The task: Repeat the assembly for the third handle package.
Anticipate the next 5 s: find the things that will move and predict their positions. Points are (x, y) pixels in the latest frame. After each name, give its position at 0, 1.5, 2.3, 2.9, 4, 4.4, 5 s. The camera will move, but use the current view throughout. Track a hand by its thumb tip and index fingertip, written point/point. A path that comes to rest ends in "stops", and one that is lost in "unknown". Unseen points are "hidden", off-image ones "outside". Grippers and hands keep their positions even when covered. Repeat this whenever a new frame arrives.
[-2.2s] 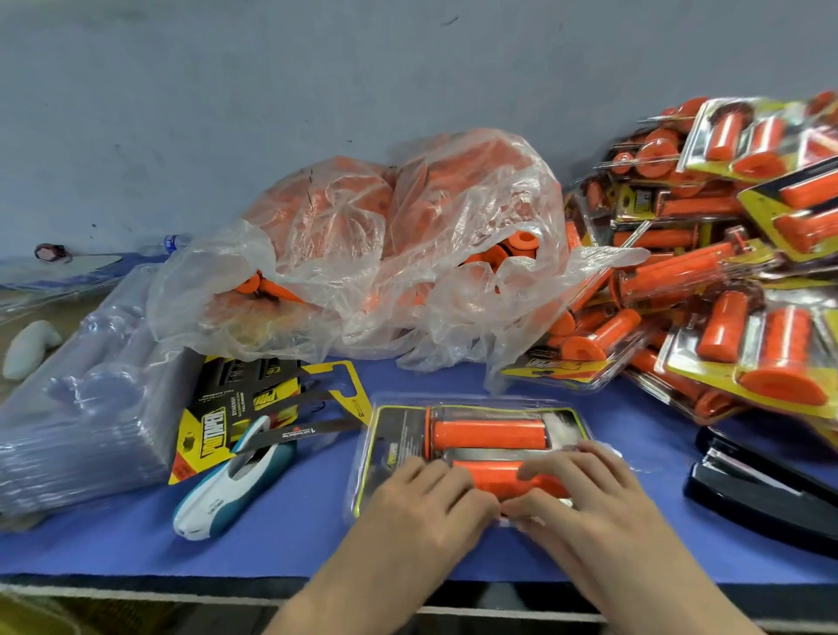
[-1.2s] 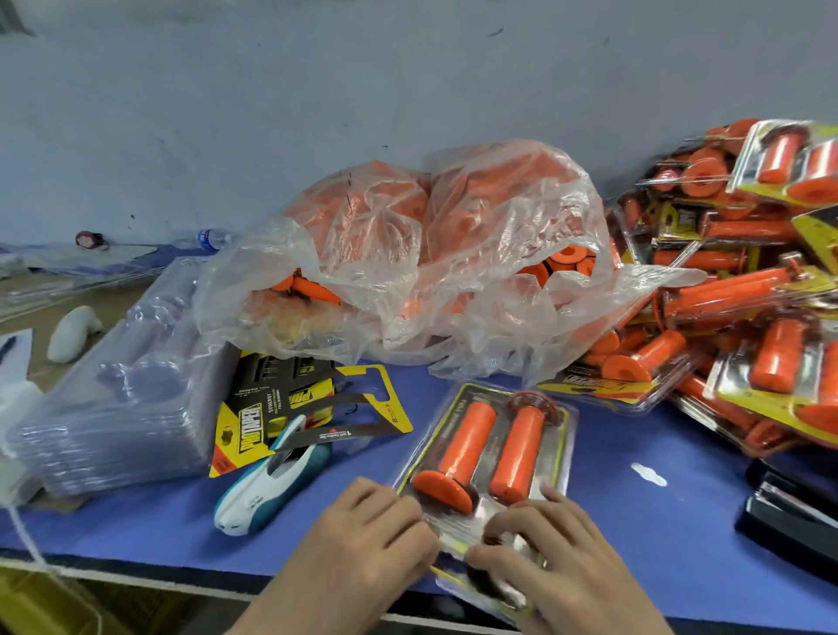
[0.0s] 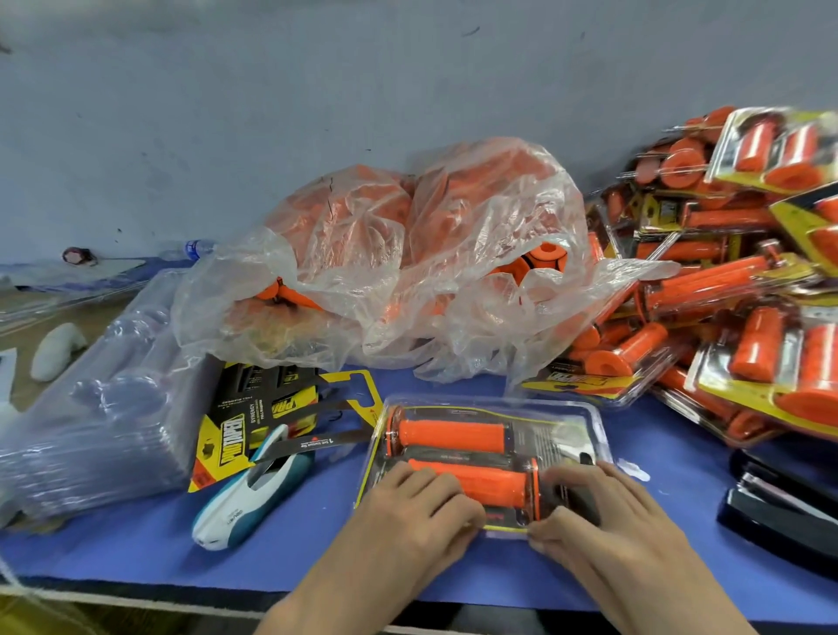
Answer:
blister package with two orange grips: (482, 465) (482, 501) (498, 453) (502, 449) (496, 440) stops
teal and white stapler: (251, 494) (251, 494) (251, 494) (251, 494) (210, 446) (409, 553) (471, 539)
left hand: (468, 505)/(465, 521) (405, 530)/(390, 544) (500, 530)/(492, 544) (352, 456)/(325, 435) (259, 444)/(291, 363) (439, 525)/(429, 600) (510, 471)/(518, 544)
right hand: (538, 513)/(538, 513) (465, 559)/(458, 585) (513, 533)/(521, 548) (523, 535)/(519, 518) (519, 530)/(516, 508) (521, 533)/(522, 515) (513, 538)/(534, 511)

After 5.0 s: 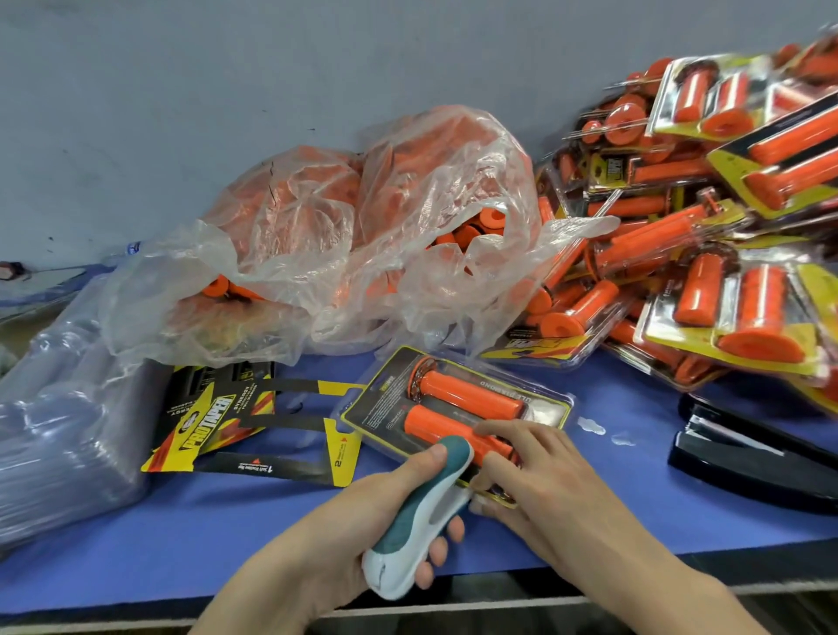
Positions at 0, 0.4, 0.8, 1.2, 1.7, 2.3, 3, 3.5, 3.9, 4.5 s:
blister package with two orange grips: (456, 416) (461, 418) (463, 417) (465, 418) (451, 432) (405, 476) (430, 474) (406, 416) (400, 411) (405, 435)
teal and white stapler: (419, 517) (417, 526) (416, 527) (305, 481) (316, 476) (316, 476) (260, 503) (288, 486) (283, 486) (260, 477)
left hand: (460, 444)/(476, 514) (457, 454)/(470, 514) (458, 453)/(476, 512) (314, 412)/(360, 437) (321, 417)/(371, 437) (332, 425)/(348, 474) (269, 440)/(319, 480) (311, 537)/(317, 439) (300, 541)/(304, 434) (287, 449)/(304, 481)
right hand: (475, 509)/(492, 480) (464, 501)/(451, 448) (461, 507)/(455, 448) (468, 491)/(465, 481) (399, 554)/(407, 497) (470, 450)/(461, 472) (431, 491)/(429, 511) (440, 473)/(446, 489) (491, 450)/(487, 458) (500, 453)/(481, 475)

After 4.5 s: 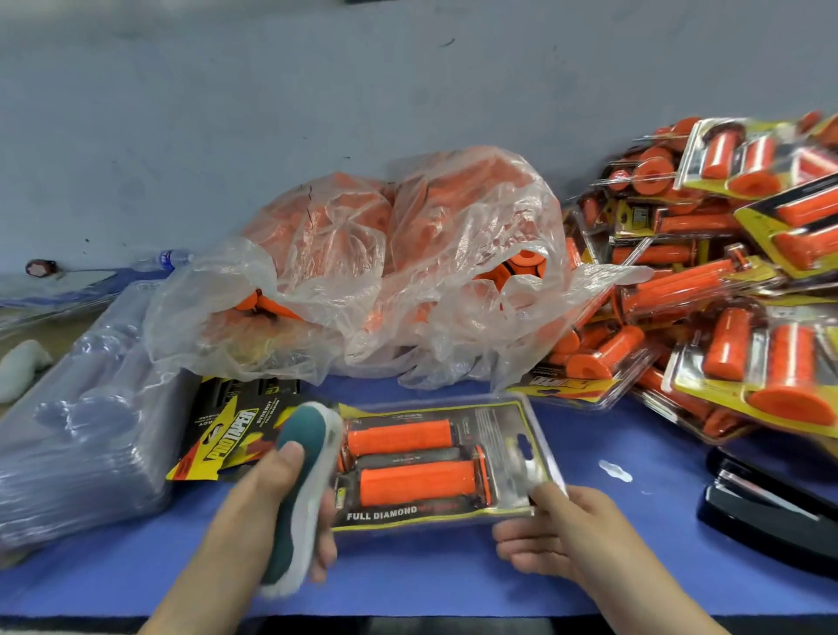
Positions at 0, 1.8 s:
blister package with two orange grips: (432, 465) (411, 457)
teal and white stapler: (301, 498) (425, 569)
left hand: (329, 471)/(336, 504) (465, 526)/(451, 623)
right hand: (528, 492)/(507, 513) (478, 477)/(460, 503)

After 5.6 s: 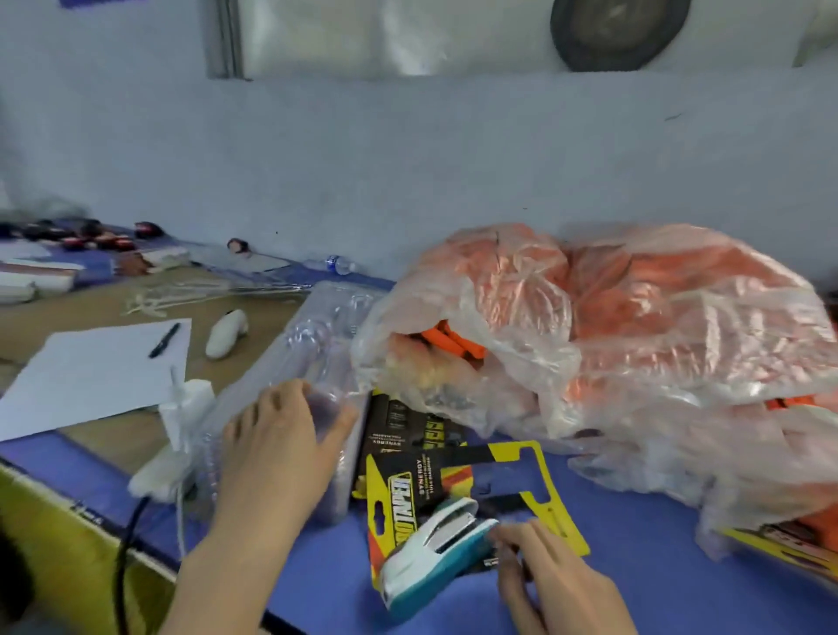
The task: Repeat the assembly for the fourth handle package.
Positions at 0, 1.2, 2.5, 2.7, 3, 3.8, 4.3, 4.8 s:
empty clear plastic clamshell: (301, 367) (310, 359) (287, 365) (292, 362) (298, 364) (299, 365) (311, 346) (315, 341)
left hand: (352, 408)/(312, 394) (321, 346)/(304, 334) (317, 360)/(298, 344) (321, 358)/(306, 347) (324, 353)/(308, 352) (325, 343)/(311, 344) (333, 410)/(349, 383) (336, 386)/(355, 365)
right hand: (490, 577)/(482, 551) (330, 386)/(301, 404) (301, 405)/(291, 421) (305, 412)/(297, 424) (318, 399)/(311, 427) (321, 418)/(305, 411) (348, 402)/(335, 393) (357, 392)/(353, 373)

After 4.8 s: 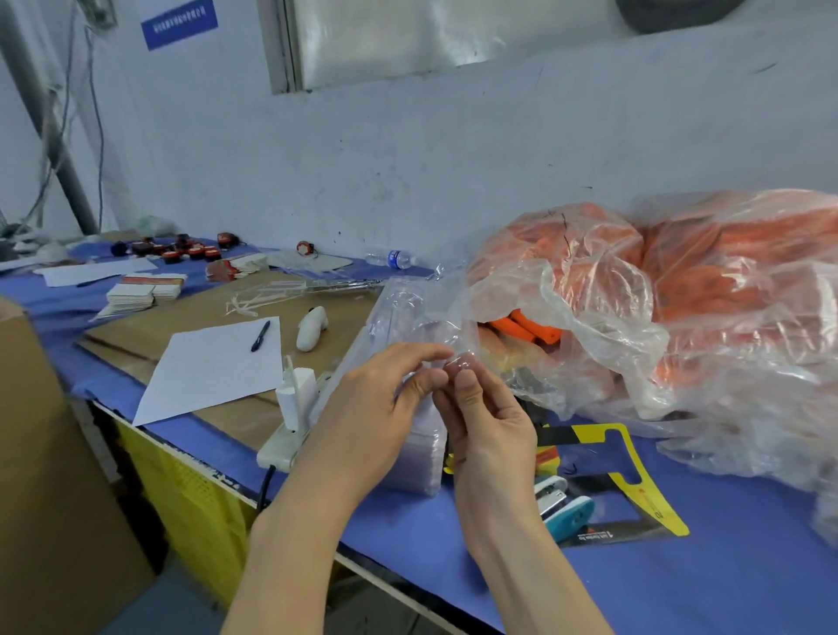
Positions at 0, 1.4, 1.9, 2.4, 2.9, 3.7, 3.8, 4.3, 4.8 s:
black and yellow die-cut insert card: (576, 481) (576, 481) (576, 481) (576, 481) (576, 481) (560, 471) (569, 463) (585, 465) (577, 453)
empty clear plastic clamshell: (412, 327) (329, 284) (561, 303) outside outside outside outside outside outside
left hand: (441, 367)/(455, 348) (262, 293)/(269, 274) (356, 300)/(373, 288) (539, 436)/(555, 436) (652, 538)/(629, 515) (533, 428)/(525, 421) (532, 408)/(530, 406) (565, 418)/(571, 415) (549, 406)/(555, 402)
right hand: (463, 371)/(453, 355) (430, 421)/(420, 430) (615, 389)/(582, 393) outside outside (804, 532)/(781, 567) (792, 534)/(773, 571) (806, 544)/(775, 565) (573, 551)/(526, 522)

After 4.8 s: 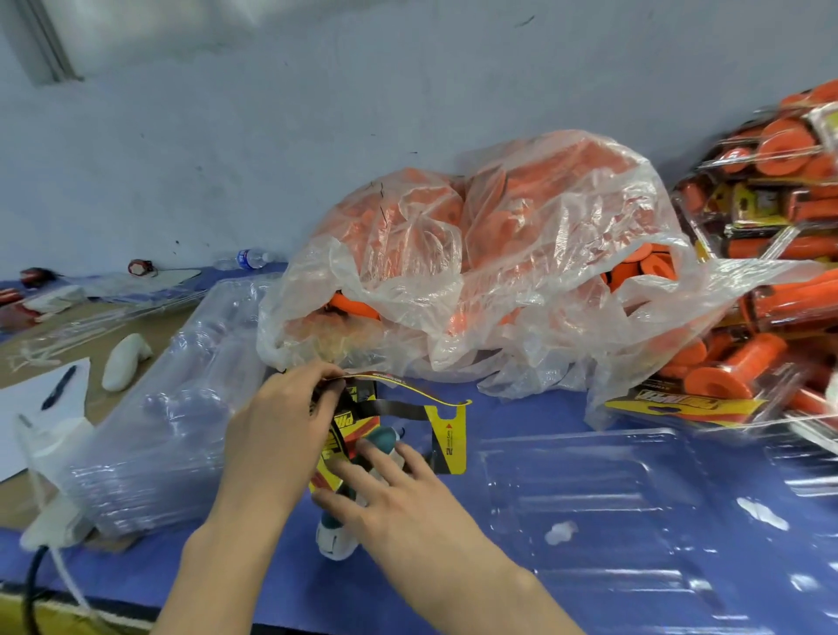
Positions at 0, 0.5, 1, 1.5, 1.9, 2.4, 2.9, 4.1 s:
teal and white stapler: (354, 491) (318, 537) (327, 533) (338, 529) stops
black and yellow die-cut insert card: (380, 419) (369, 395) (503, 376) (575, 503) (568, 529) (601, 536) (579, 535) (589, 535)
empty clear plastic clamshell: (700, 524) (700, 524) (700, 524) (766, 534) (757, 535) (760, 539) (762, 539) (769, 547)
left hand: (335, 383)/(341, 378) (306, 359)/(305, 356) (433, 432)/(440, 416) (542, 565)/(535, 559) (536, 553)/(526, 521) (535, 547)/(530, 474) (501, 512)/(487, 468) (566, 526)/(568, 504)
right hand: (366, 519)/(330, 505) (322, 548)/(286, 553) (619, 399)/(580, 397) (701, 440)/(673, 433) (690, 461)/(665, 445) (678, 458)/(659, 449) (673, 463)/(645, 433) (684, 446)/(653, 425)

